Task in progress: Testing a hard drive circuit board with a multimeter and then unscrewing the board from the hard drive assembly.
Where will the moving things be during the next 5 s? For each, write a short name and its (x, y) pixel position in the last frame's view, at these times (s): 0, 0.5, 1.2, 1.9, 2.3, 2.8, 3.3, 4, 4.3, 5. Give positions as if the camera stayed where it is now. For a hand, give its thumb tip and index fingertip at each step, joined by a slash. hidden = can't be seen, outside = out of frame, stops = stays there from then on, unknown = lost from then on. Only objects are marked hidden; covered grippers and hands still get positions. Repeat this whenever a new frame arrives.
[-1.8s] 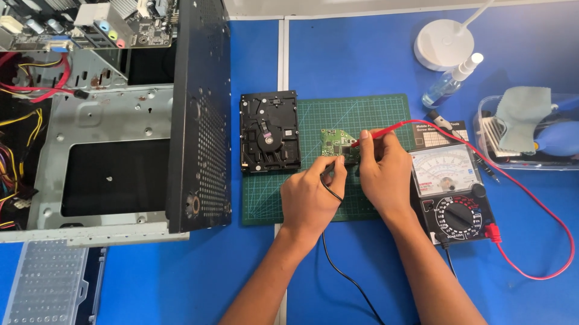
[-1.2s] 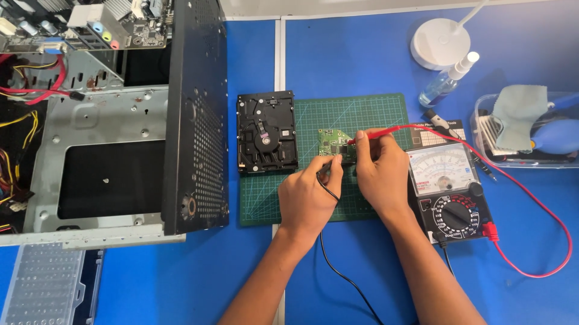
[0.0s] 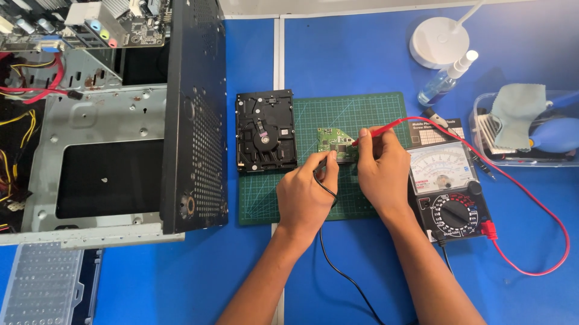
red multimeter probe: (377, 132) (378, 132) (385, 136) (409, 156) (440, 158) (429, 160) (418, 170) (419, 170) (420, 168) (424, 165)
black multimeter probe: (320, 167) (322, 167) (330, 163) (393, 137) (414, 149) (403, 151) (398, 149) (397, 150) (397, 148) hidden
black and white precision screwdriver: (456, 138) (456, 138) (456, 138) (456, 138) (456, 138) (456, 138) (448, 124) (451, 120) (458, 111) (383, 121)
left hand: (332, 154)/(331, 158) (335, 156)/(332, 159) (336, 156)/(338, 146) (399, 152)/(400, 124) (415, 161)/(419, 149) (407, 163)/(409, 156) (403, 160)/(402, 156) (405, 163)/(404, 161) (404, 162)/(403, 160) (352, 159)/(353, 153)
right hand: (366, 129)/(363, 136) (365, 129)/(362, 137) (368, 132)/(365, 142) (409, 135)/(397, 170) (422, 149)/(434, 149) (450, 115)/(459, 124) (442, 134)/(447, 122) (449, 127)/(445, 116) (444, 116)/(444, 100) (368, 125)/(365, 99)

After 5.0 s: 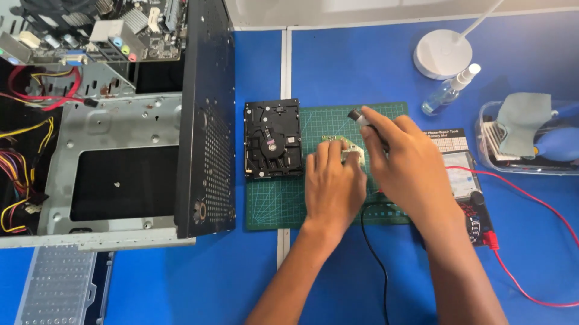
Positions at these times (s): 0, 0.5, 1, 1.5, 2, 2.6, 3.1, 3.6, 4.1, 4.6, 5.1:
green circuit board: (343, 148) (337, 151) (343, 147) (346, 145) (356, 135) (353, 127) (333, 138) (343, 129) (338, 134) (329, 144) (327, 144)
black hard drive: (273, 139) (273, 139) (272, 138) (288, 139) (306, 151) (326, 161) (326, 165) (328, 166) (331, 168) (336, 170) (335, 170)
black and white precision screwdriver: (375, 134) (365, 143) (359, 151) (363, 147) (362, 146) (394, 128) (379, 131) (390, 128) (384, 130) (374, 137) (372, 138)
left hand: (352, 166)/(353, 161) (328, 155)/(322, 142) (311, 162)/(279, 130) (313, 167)/(297, 132) (330, 180)/(306, 137) (341, 159)/(317, 129) (317, 145)/(311, 136) (306, 149)/(294, 134) (301, 156)/(296, 130) (301, 159)/(303, 137) (293, 156)/(304, 136)
right hand: (367, 133)/(364, 108) (345, 149)/(367, 141) (333, 155)/(372, 143) (336, 161)/(374, 144) (355, 153)/(366, 146) (380, 120)/(373, 122) (358, 125)/(353, 127) (368, 129)/(368, 121) (360, 132)/(364, 124) (347, 139)/(354, 132) (346, 139)/(353, 133)

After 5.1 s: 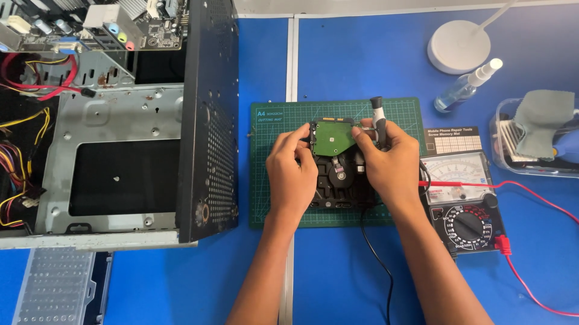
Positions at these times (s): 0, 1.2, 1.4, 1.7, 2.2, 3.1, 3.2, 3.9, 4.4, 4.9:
black and white precision screwdriver: (381, 132) (377, 132) (382, 130) (383, 128) (380, 129) (382, 126) (382, 128) (352, 118) (352, 121) (412, 101)
left hand: (298, 148)/(309, 128) (298, 144)/(307, 126) (302, 144)/(308, 126) (318, 146)/(315, 122) (322, 150)/(316, 123) (315, 135)/(310, 122) (312, 131)/(309, 123) (303, 102)/(299, 95) (304, 104)/(303, 102) (343, 116)/(342, 115)
right hand: (353, 132)/(361, 126) (351, 134)/(360, 126) (364, 133)/(365, 125) (363, 133)/(365, 125) (357, 136)/(361, 127) (363, 135)/(364, 128) (362, 136)/(361, 128) (334, 125)/(337, 122) (334, 125)/(335, 129) (411, 83)/(389, 101)

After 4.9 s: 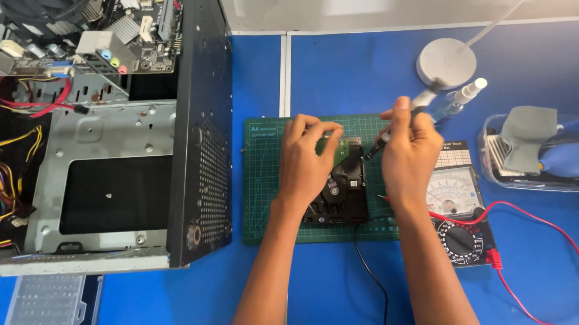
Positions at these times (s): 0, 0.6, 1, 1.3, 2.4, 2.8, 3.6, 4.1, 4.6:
black and white precision screwdriver: (405, 117) (408, 116) (412, 115) (411, 115) (410, 115) (366, 122) (366, 122) (360, 123) (354, 124)
tiny silver screw: hidden (345, 137) (346, 134) (347, 135) (348, 139) (316, 135) (314, 135) (315, 138) (309, 141)
left hand: (339, 131)/(337, 130) (343, 138)/(344, 137) (341, 136)/(343, 138) (342, 136)/(344, 137) (346, 143)/(348, 140) (311, 139)/(313, 135) (309, 139)/(313, 132) (311, 141)/(315, 134) (303, 147)/(311, 136)
right hand: (405, 100)/(384, 117) (413, 101)/(388, 118) (413, 103)/(387, 118) (408, 101)/(387, 117) (394, 104)/(385, 119) (354, 111)/(350, 119) (356, 113)/(349, 119) (343, 115)/(341, 122) (339, 116)/(339, 123)

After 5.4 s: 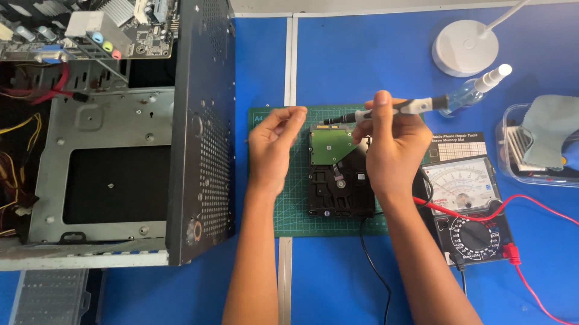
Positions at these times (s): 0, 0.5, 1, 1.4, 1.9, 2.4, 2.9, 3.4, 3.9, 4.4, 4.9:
black and white precision screwdriver: (387, 110) (380, 116) (376, 118) (381, 117) (393, 111) (401, 109) (368, 115) (366, 116) (374, 115) (349, 135) (351, 137)
tiny silver screw: (305, 110) (310, 111) (308, 110) (313, 111) (318, 111) hidden hidden hidden hidden hidden hidden
tiny silver screw: (268, 106) (268, 106) (268, 106) (268, 106) (268, 106) (268, 106) (283, 109) (297, 111) (311, 114) (323, 115) (325, 119)
left hand: (302, 115)/(308, 109) (305, 113)/(310, 110) (302, 113)/(309, 110) (307, 114)/(314, 112) (311, 113)/(316, 108) (302, 117)/(299, 112) (273, 116)/(263, 106) (263, 105)/(263, 104) (308, 114)/(309, 117) (318, 115)/(322, 115) (321, 118)/(325, 117)
right hand: (386, 97)/(367, 108) (383, 98)/(367, 106) (373, 105)/(359, 108) (375, 103)/(364, 110) (394, 97)/(375, 108) (403, 96)/(383, 106) (359, 100)/(352, 110) (356, 103)/(350, 111) (371, 100)/(355, 113) (330, 115)/(326, 126) (329, 121)/(329, 137)

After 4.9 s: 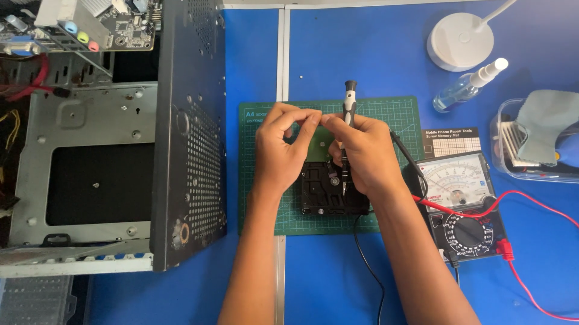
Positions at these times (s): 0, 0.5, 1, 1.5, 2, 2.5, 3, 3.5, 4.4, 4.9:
black and white precision screwdriver: (347, 134) (342, 132) (340, 132) (336, 131) (329, 125) (335, 122) (379, 103) (365, 111) (363, 114) (362, 115)
tiny silver screw: (321, 116) (317, 121) (312, 123) (311, 124) (306, 122) (307, 126) (307, 130) (307, 130) hidden hidden
left hand: (317, 114)/(321, 113) (316, 128)/(318, 120) (307, 131)/(309, 125) (307, 131)/(309, 125) (303, 131)/(301, 123) (302, 133)/(302, 126) (302, 134)/(302, 128) (307, 133)/(303, 128) stops
right hand: (325, 118)/(325, 134) (320, 125)/(322, 132) (316, 127)/(318, 131) (315, 129)/(316, 131) (315, 125)/(319, 135) (311, 125)/(320, 134) (381, 84)/(349, 117) (357, 93)/(343, 114) (349, 97)/(340, 117) (347, 99)/(340, 118)

